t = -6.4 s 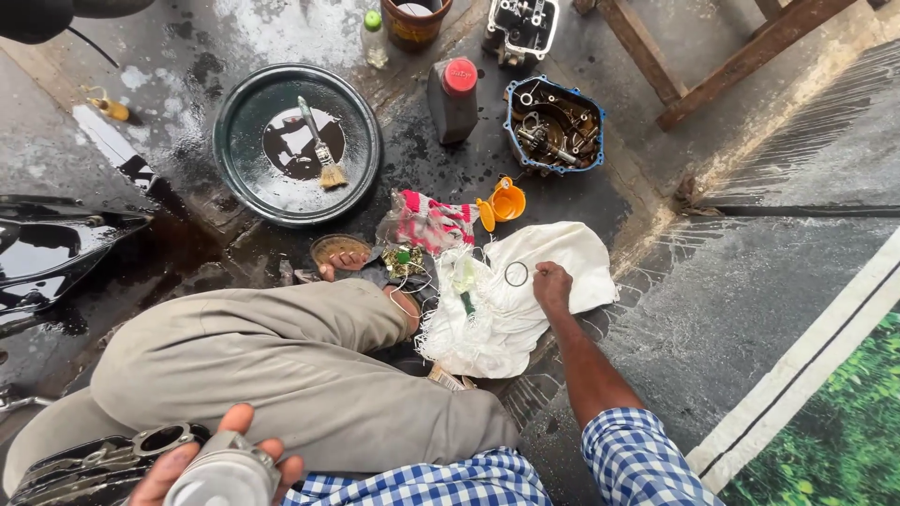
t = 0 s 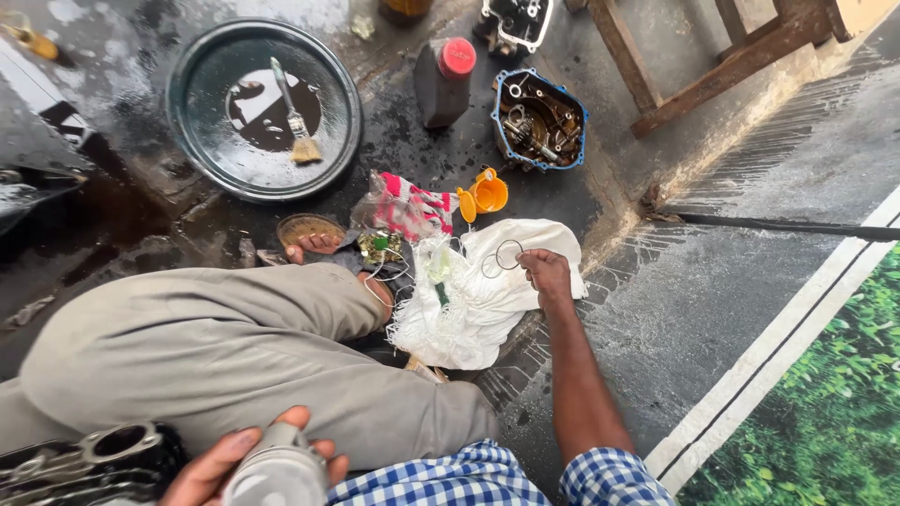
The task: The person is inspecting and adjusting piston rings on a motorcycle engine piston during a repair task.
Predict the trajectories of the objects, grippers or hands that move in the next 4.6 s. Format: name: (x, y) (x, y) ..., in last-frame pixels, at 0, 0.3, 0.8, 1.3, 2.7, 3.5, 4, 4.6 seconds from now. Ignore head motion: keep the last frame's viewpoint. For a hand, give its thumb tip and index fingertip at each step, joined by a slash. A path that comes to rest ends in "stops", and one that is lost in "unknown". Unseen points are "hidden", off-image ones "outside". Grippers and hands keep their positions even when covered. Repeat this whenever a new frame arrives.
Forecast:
silver piston: (277, 475) (345, 450) (367, 418) (371, 405) (364, 421) (373, 421) (378, 423) (384, 428)
dark piston ring: (509, 254) (474, 244) (408, 325) (377, 352) (369, 352) (370, 355) (374, 355) (380, 357)
left hand: (262, 433)/(312, 413) (304, 473)/(319, 397) (342, 435)/(349, 372) (359, 410)/(369, 361) (343, 399)/(359, 367) (346, 398)/(370, 375) (359, 403)/(376, 379) (369, 410)/(386, 379)
right hand: (518, 258)/(521, 259) (496, 247)/(498, 248) (440, 320)/(443, 317) (411, 347)/(414, 345) (415, 336)/(415, 333) (406, 338)/(406, 331) (402, 341)/(402, 321) (406, 339)/(402, 317)

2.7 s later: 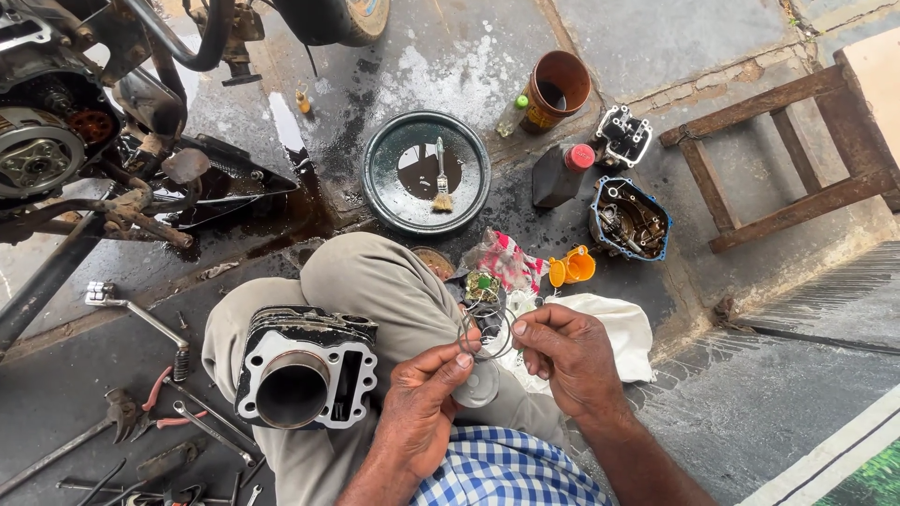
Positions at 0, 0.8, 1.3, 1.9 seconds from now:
left hand: (466, 360)/(475, 344) (466, 361)/(480, 354) (473, 368)/(483, 358) (482, 373)/(492, 359)

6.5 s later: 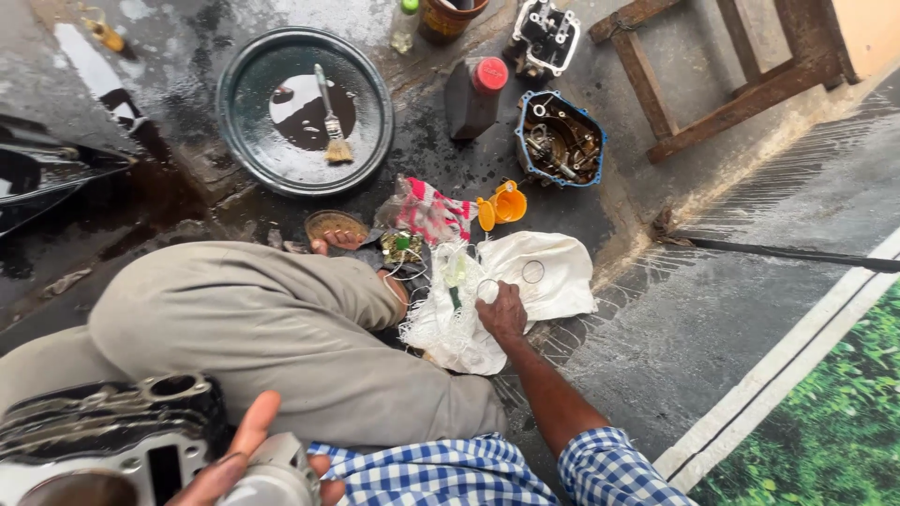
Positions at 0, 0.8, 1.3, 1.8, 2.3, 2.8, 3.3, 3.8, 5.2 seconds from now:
silver piston: (273, 478) (223, 468) (238, 477) (234, 471) (231, 456) (232, 454) (223, 474) (224, 467) (232, 444)
thin metal piston ring: (488, 291) outside outside (236, 470) (246, 441) (243, 446) (241, 456) (244, 453) (247, 435)
left hand: (233, 456)/(272, 414) outside/(193, 386) outside/(215, 404) (191, 505)/(204, 400) outside/(194, 384) outside/(203, 384) outside/(182, 399) outside/(189, 393) (164, 493)/(189, 378)
right hand: (479, 302)/(501, 282) outside outside outside/(236, 422) (295, 411)/(289, 356) (287, 416)/(278, 371) (297, 410)/(287, 366) (298, 413)/(286, 372) (306, 422)/(296, 364)

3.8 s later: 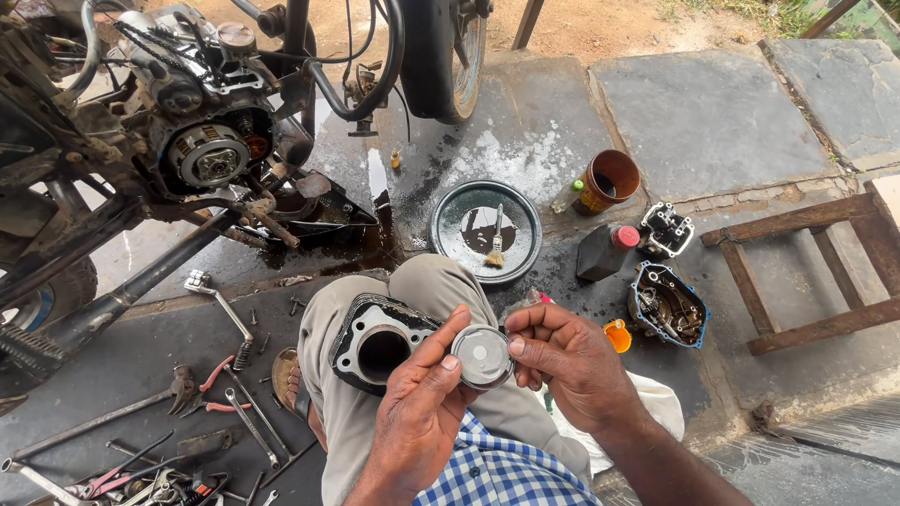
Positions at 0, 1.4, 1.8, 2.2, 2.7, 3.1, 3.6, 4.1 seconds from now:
silver piston: (480, 354) (478, 350) (479, 351) (476, 353) (476, 356) (475, 354) (472, 352) (442, 347)
left hand: (449, 357)/(466, 316) (451, 354)/(460, 313) (451, 358)/(462, 317) (451, 358)/(462, 320) (450, 362)/(465, 325) (449, 358)/(459, 316) (444, 355)/(458, 314) (413, 353)/(426, 308)

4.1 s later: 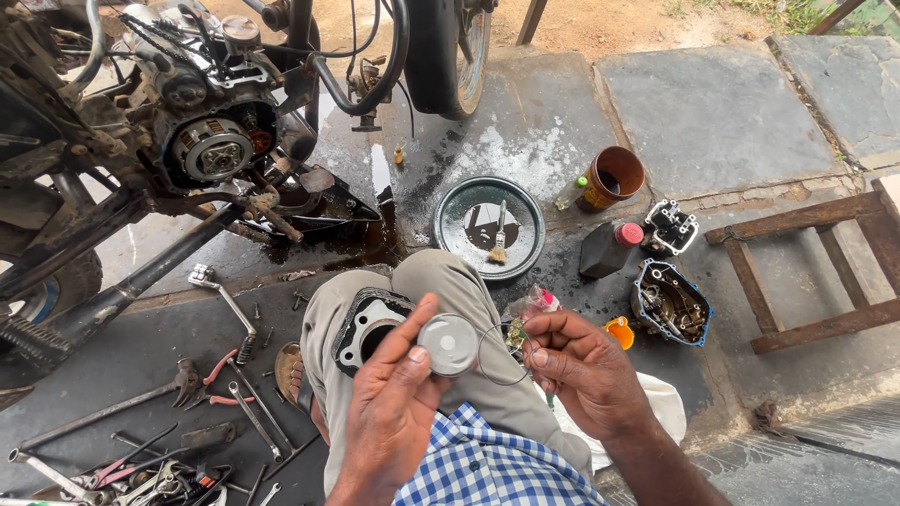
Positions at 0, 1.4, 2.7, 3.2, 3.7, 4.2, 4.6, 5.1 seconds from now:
silver piston: (449, 344) (408, 370) (415, 339) (416, 343) (419, 344) (418, 362) (418, 362) (423, 366)
thin metal piston ring: (502, 354) hidden (454, 386) (445, 375) (452, 385) (483, 367) (475, 360) (448, 368)
left hand: (420, 350)/(433, 305) (374, 380)/(384, 330) (393, 354)/(397, 305) (392, 351)/(405, 311) (423, 377)/(405, 312) (409, 391)/(399, 331) (410, 391)/(391, 338) (413, 392)/(396, 345)
right hand: (540, 354)/(529, 330) (528, 349)/(524, 333) (474, 377)/(474, 378) (468, 369)/(470, 377) (467, 373)/(474, 376) (498, 359)/(499, 365) (489, 347)/(494, 348) (463, 367)/(467, 361)

